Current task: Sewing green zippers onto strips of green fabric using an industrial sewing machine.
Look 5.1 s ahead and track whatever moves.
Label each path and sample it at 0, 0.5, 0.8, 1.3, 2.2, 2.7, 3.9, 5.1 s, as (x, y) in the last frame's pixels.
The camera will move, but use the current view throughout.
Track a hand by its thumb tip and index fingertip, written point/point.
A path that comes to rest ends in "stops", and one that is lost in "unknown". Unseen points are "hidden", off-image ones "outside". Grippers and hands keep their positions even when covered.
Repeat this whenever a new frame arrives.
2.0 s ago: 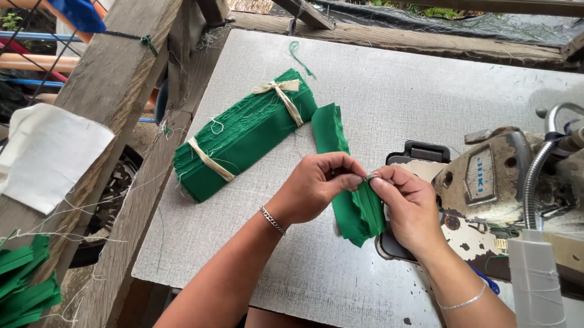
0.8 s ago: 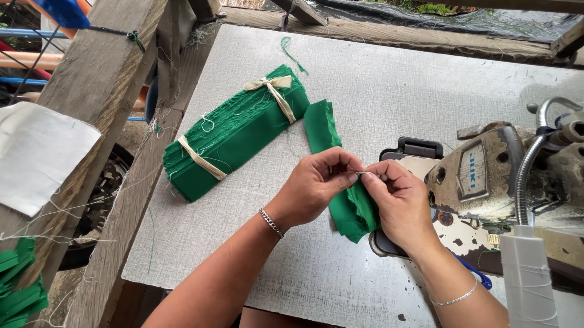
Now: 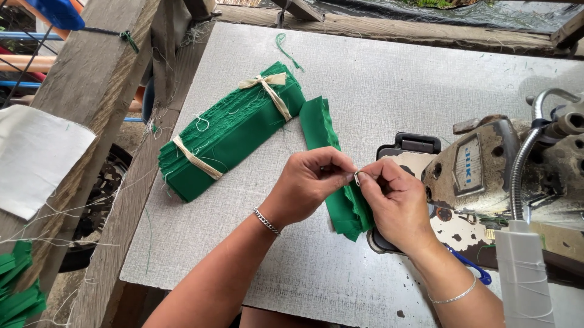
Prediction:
green fabric strip with zipper: (343, 191) (342, 188) (342, 188) (344, 189) (342, 162) (349, 188) (348, 193) (346, 196)
small metal zipper slider: (357, 178) (352, 168) (354, 167) (355, 166) (362, 245) (366, 292) (360, 300) (362, 295)
left hand: (350, 176)/(354, 171) (347, 170)/(349, 164) (346, 168)/(352, 165) (348, 171)/(352, 166) (326, 246)/(329, 226) (371, 300)/(363, 291) (365, 305)/(363, 280) (362, 298)/(362, 287)
right hand: (362, 173)/(360, 175) (365, 171)/(353, 170) (363, 174)/(354, 168) (366, 170)/(362, 160) (326, 215)/(336, 231) (372, 285)/(373, 286) (371, 288)/(377, 294) (367, 291)/(371, 301)

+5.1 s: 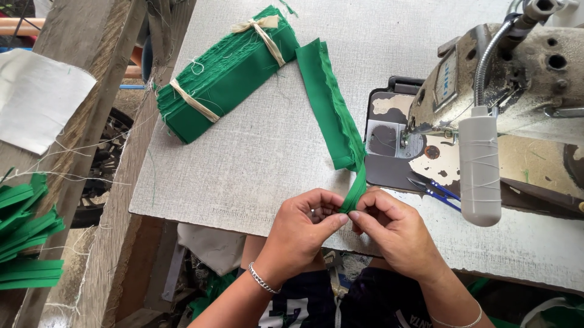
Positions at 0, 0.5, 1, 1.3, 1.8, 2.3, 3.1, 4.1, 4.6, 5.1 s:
small metal zipper slider: (348, 215) (348, 214) (348, 214) (350, 216) (349, 211) (351, 212) (350, 214) (372, 221) stops
left hand: (348, 217)/(348, 209) (345, 215)/(344, 203) (347, 217)/(342, 201) (349, 217)/(346, 204) (346, 212)/(340, 199) (348, 213)/(341, 201) (348, 212)/(339, 201) (364, 223)/(372, 215) (371, 227)/(377, 215) (361, 219)/(360, 226)
right hand: (353, 213)/(356, 222) (355, 211)/(357, 219) (355, 211)/(357, 222) (357, 212)/(361, 227) (355, 209)/(354, 221) (356, 211)/(359, 222) (354, 215)/(354, 220) (364, 224)/(371, 234) stops

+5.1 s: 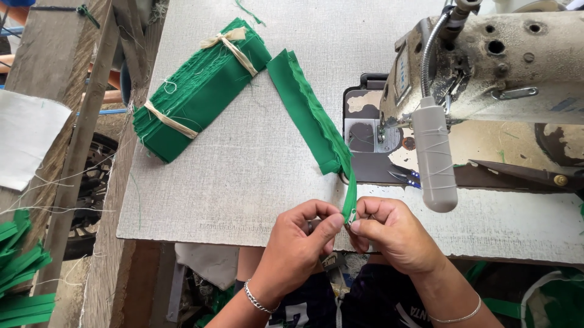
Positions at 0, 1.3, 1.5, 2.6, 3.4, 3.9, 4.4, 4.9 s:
green fabric strip with zipper: (317, 128) (334, 117) (337, 118) stops
small metal zipper slider: (352, 216) (407, 147) (410, 142) (416, 138) stops
left hand: (341, 219)/(342, 225) (415, 160)/(416, 160) (417, 149)/(415, 155) (427, 150)/(419, 153) (413, 151)/(408, 157) (421, 153)/(416, 158) (430, 164)/(418, 159) (417, 151)/(411, 160)
right hand: (349, 224)/(356, 231) (403, 159)/(404, 159) (405, 151)/(406, 153) (417, 142)/(413, 154) (415, 147)/(411, 151) (418, 145)/(410, 155) (419, 146)/(412, 157) (417, 150)/(412, 158)

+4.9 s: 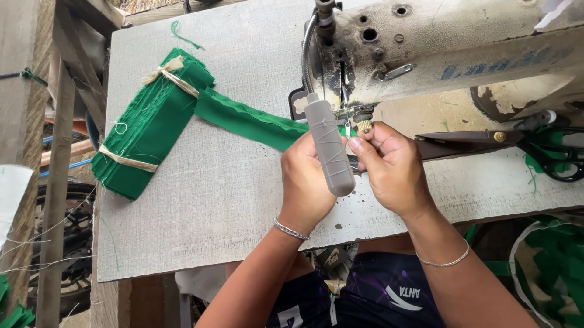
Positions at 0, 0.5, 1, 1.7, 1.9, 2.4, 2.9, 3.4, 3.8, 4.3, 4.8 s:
left hand: (345, 141)/(342, 150) (354, 148)/(342, 150) (353, 141)/(352, 146) (352, 139)/(352, 141) (354, 138)/(353, 139) (352, 131)/(352, 133) (349, 132)/(349, 138) (348, 132)/(349, 139) (349, 132)/(354, 138) (347, 132)/(348, 142) (350, 140)/(348, 147)

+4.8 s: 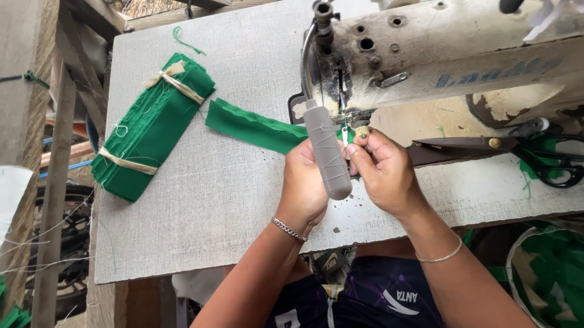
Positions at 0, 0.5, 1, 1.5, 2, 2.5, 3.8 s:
green fabric strip with zipper: (277, 135) (283, 135) (295, 139) (281, 176) (246, 212) (234, 201) (218, 209)
small metal zipper slider: (345, 136) (346, 135) (327, 171) (311, 201) (297, 228) (289, 225) hidden
left hand: (348, 145)/(346, 151) (347, 157)/(348, 159) (333, 180)/(340, 175) (277, 174)/(270, 175) (233, 222)/(230, 209) (184, 222)/(195, 231) (200, 252)/(193, 239)
right hand: (354, 145)/(349, 157) (360, 146)/(346, 146) (357, 195)/(354, 205) (363, 233)/(372, 239) (330, 262)/(343, 261) (328, 244)/(342, 249) (249, 193)/(249, 192)

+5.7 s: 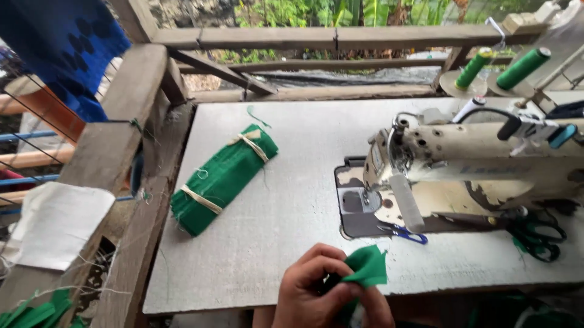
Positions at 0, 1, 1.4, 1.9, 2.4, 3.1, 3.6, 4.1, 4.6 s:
green fabric strip with zipper: (363, 270) (383, 307) (318, 285) (337, 240) (309, 232) (295, 232) (294, 234) (307, 241) (298, 242)
left hand: (362, 286)/(351, 281) (373, 301)/(374, 316) (351, 268)/(323, 269) (362, 215)/(351, 226) (373, 253)/(378, 223) (364, 223)/(373, 222) (366, 227)/(363, 230) (365, 230)/(363, 234) (365, 228)/(358, 234)
right hand: (371, 275)/(356, 274) (388, 317)/(390, 299) (329, 296)/(331, 274) (375, 248)/(374, 241) (374, 237)/(374, 231) (369, 237)/(370, 233) (366, 236)/(362, 236) stops

